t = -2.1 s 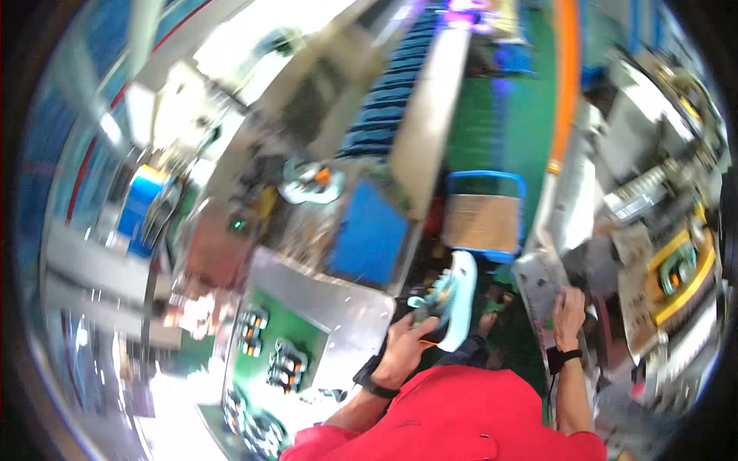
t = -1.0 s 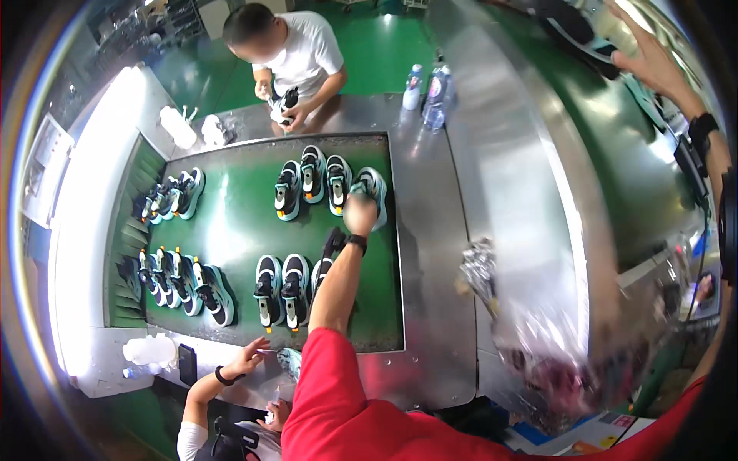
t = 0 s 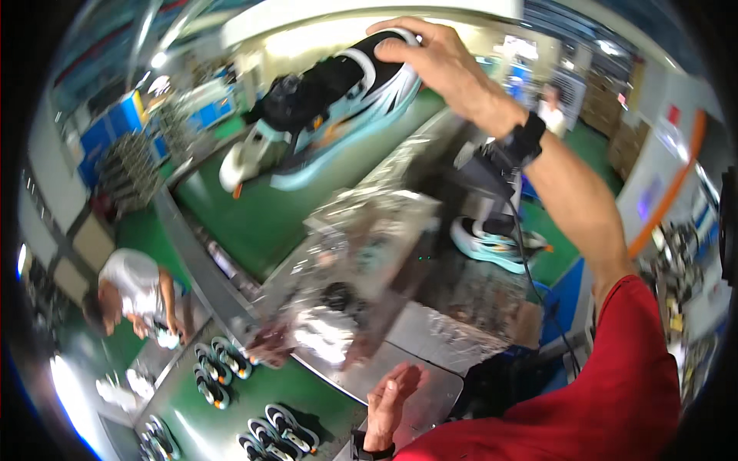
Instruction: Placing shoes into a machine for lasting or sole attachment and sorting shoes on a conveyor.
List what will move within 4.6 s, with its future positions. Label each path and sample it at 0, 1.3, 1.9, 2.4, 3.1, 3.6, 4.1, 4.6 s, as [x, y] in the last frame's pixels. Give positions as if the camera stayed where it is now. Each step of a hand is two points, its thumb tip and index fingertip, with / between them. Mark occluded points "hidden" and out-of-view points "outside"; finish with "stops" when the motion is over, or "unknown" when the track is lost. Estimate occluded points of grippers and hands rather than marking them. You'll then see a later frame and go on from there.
black and aqua sneaker: [329, 109] hidden [657, 368] [664, 358] hidden hidden hidden hidden
black and aqua sneaker: hidden [658, 366] [644, 363] [533, 395] [406, 404] [273, 342] [253, 337] [253, 337]
black and aqua sneaker: hidden hidden hidden hidden [230, 154] [230, 154] [255, 146] [582, 216]
left hand: [394, 380]/[406, 363] [654, 377]/[651, 363] [644, 361]/[640, 356] [535, 403]/[529, 398] [414, 411]/[391, 410] [277, 343]/[264, 350] [358, 395]/[355, 390] [535, 322]/[525, 283]

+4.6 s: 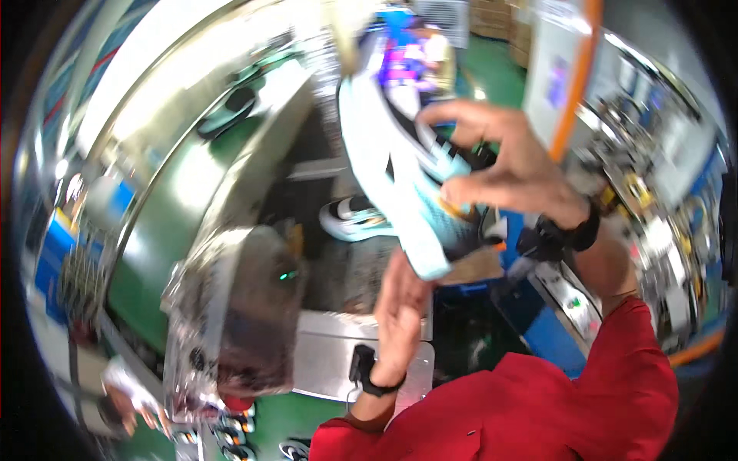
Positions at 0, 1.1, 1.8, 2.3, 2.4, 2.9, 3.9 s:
black and aqua sneaker: [409, 173] [683, 339] [646, 254] [652, 247] [652, 247] [652, 247] hidden
black and aqua sneaker: hidden [650, 260] [627, 267] [533, 312] [530, 325] [393, 415] [298, 444]
black and aqua sneaker: [249, 90] [249, 90] [249, 90] [249, 90] [249, 90] [249, 90] [178, 186]
left hand: [420, 308]/[410, 255] [652, 273]/[644, 256] [623, 268]/[616, 263] [539, 327]/[529, 324] [531, 337]/[525, 335] [397, 418]/[394, 418] [312, 435]/[296, 446]
right hand: [448, 191]/[430, 126] [682, 350]/[686, 350] [649, 244]/[653, 248] [617, 268]/[620, 260] [591, 291]/[591, 286] [562, 240]/[560, 233] [190, 208]/[154, 164]

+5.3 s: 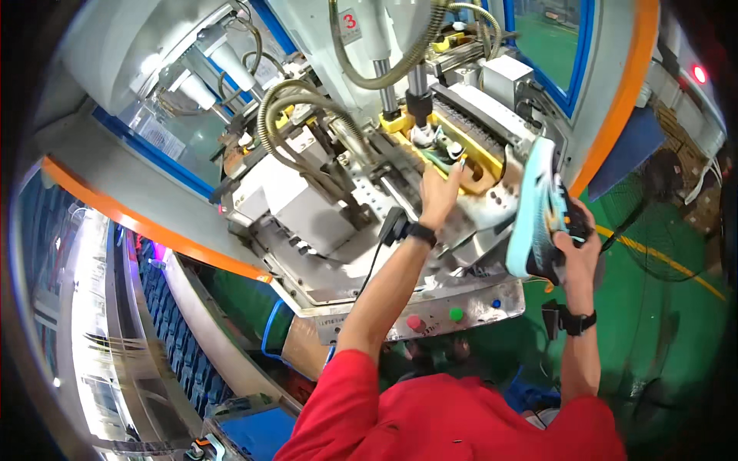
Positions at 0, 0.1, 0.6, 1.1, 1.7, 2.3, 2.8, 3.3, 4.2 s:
black and aqua sneaker: [544, 213] [556, 213] [476, 127] [387, 170] [373, 178] hidden hidden hidden hidden
black and aqua sneaker: [438, 148] [421, 153] [387, 184] [269, 354] [337, 444] outside outside hidden hidden
black and aqua sneaker: hidden hidden hidden hidden hidden outside hidden outside [571, 196]
left hand: [452, 171]/[433, 169] [442, 161]/[417, 161] [384, 188]/[381, 187] [271, 389]/[263, 376] [342, 454]/[343, 447] outside outside outside [528, 207]/[497, 194]
right hand: [553, 233]/[564, 201] [568, 230]/[582, 202] [488, 117]/[492, 101] [376, 156]/[395, 143] [376, 312]/[371, 310] [159, 457]/outside unknown

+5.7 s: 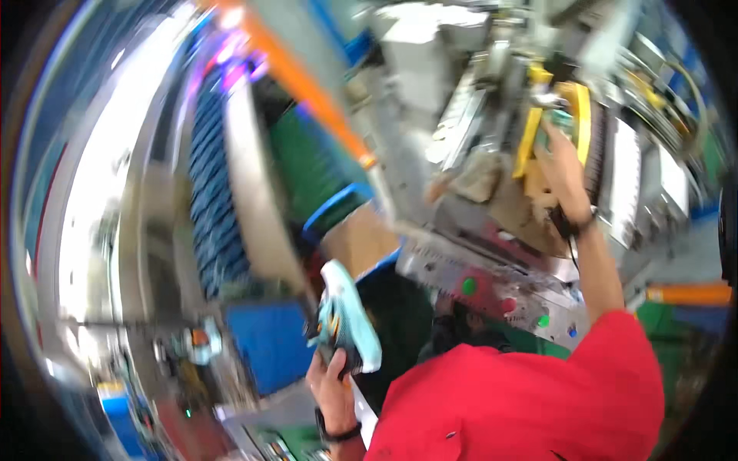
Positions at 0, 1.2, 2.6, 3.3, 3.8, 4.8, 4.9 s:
black and aqua sneaker: hidden hidden hidden [653, 176] [609, 147] [400, 388] [392, 401]
black and aqua sneaker: [346, 320] [306, 431] hidden hidden hidden [335, 445] [335, 445]
black and aqua sneaker: hidden [137, 390] [222, 411] [699, 312] [705, 262] [623, 154] [623, 154]
left hand: [340, 354]/[334, 340] [326, 414]/[324, 428] [287, 442]/[248, 418] [641, 213]/[622, 204] [604, 149]/[593, 145] [401, 394]/[398, 389] [395, 402]/[393, 399]
right hand: [540, 144]/[541, 126] [126, 380]/[117, 375] [237, 450]/[177, 435] [681, 315]/[690, 294] [704, 275]/[708, 266] [524, 266]/[521, 261] [513, 268]/[509, 264]

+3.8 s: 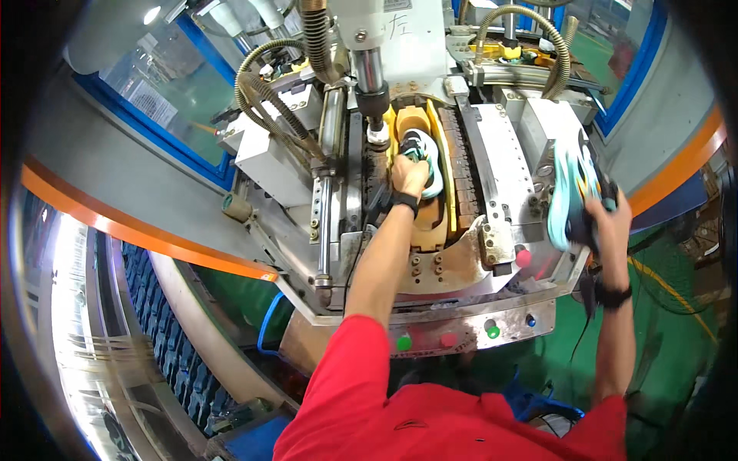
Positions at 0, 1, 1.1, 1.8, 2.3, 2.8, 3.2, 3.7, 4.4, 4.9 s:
black and aqua sneaker: [422, 161] [354, 443] [365, 454] outside outside hidden hidden hidden hidden hidden
black and aqua sneaker: hidden hidden hidden hidden hidden hidden hidden [615, 181] [472, 124] [479, 241]
black and aqua sneaker: [577, 194] [409, 176] [409, 176] hidden hidden hidden hidden hidden hidden hidden
black and aqua sneaker: [215, 455] [215, 455] [215, 455] [215, 455] [215, 458] outside outside [491, 351] [636, 212] [484, 140]
left hand: [420, 166]/[411, 167] [365, 446]/[365, 443] [374, 453]/[373, 452] outside outside outside outside [489, 376]/[467, 337] [484, 143]/[454, 133] [445, 285]/[435, 268]
right hand: [591, 200]/[596, 184] [392, 312]/[387, 310] [395, 313]/[389, 312] [200, 430]/[184, 428] [205, 401]/[188, 393] outside/[198, 456] outside [516, 366]/[527, 313] [648, 225]/[655, 206] [481, 119]/[491, 111]

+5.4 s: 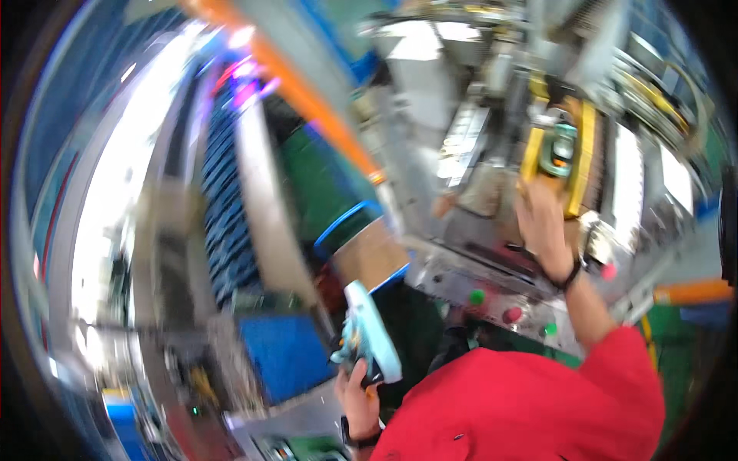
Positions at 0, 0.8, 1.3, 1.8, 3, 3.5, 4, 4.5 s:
black and aqua sneaker: [364, 337] [314, 445] [265, 435] [270, 445] hidden hidden hidden hidden
black and aqua sneaker: hidden hidden hidden hidden [700, 218] [602, 132] [603, 183] [368, 324]
black and aqua sneaker: hidden [154, 410] [154, 410] [163, 416] [587, 292] [682, 282] [628, 146] [581, 123]
left hand: [370, 365]/[362, 353] [336, 431]/[340, 429] [281, 427]/[287, 431] [285, 420]/[286, 432] [575, 338]/[566, 277] [605, 155]/[582, 135] [561, 203]/[560, 199] [360, 360]/[354, 343]
right hand: [523, 202]/[527, 185] [241, 290]/[234, 286] [140, 387]/[132, 377] [152, 408]/[142, 394] [595, 332]/[616, 285] [688, 305]/[700, 288] [639, 131]/[649, 135] [564, 149]/[569, 135]

